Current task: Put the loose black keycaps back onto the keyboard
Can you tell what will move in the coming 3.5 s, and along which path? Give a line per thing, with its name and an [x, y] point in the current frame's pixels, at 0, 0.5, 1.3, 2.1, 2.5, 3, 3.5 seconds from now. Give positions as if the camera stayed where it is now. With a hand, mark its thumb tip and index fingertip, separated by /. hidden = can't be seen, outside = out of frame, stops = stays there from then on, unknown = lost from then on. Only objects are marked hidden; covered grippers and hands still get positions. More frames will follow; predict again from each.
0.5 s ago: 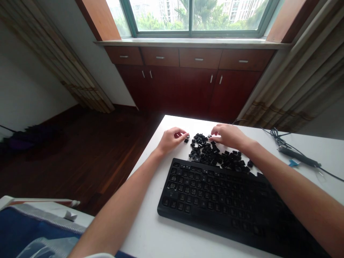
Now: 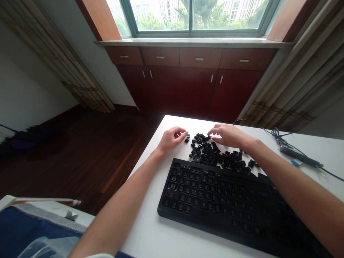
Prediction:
left hand: [188, 133]/[187, 133] [187, 142]/[191, 137] [188, 143]/[189, 140] [190, 147]/[192, 145] [190, 144]/[187, 145] [186, 141]/[182, 145] [179, 141]/[180, 142]
right hand: [213, 139]/[208, 136] [221, 140]/[216, 138] [220, 142]/[217, 143] [219, 141]/[218, 143] [218, 142]/[218, 145] [228, 149]/[226, 147] [282, 190]/[277, 180]

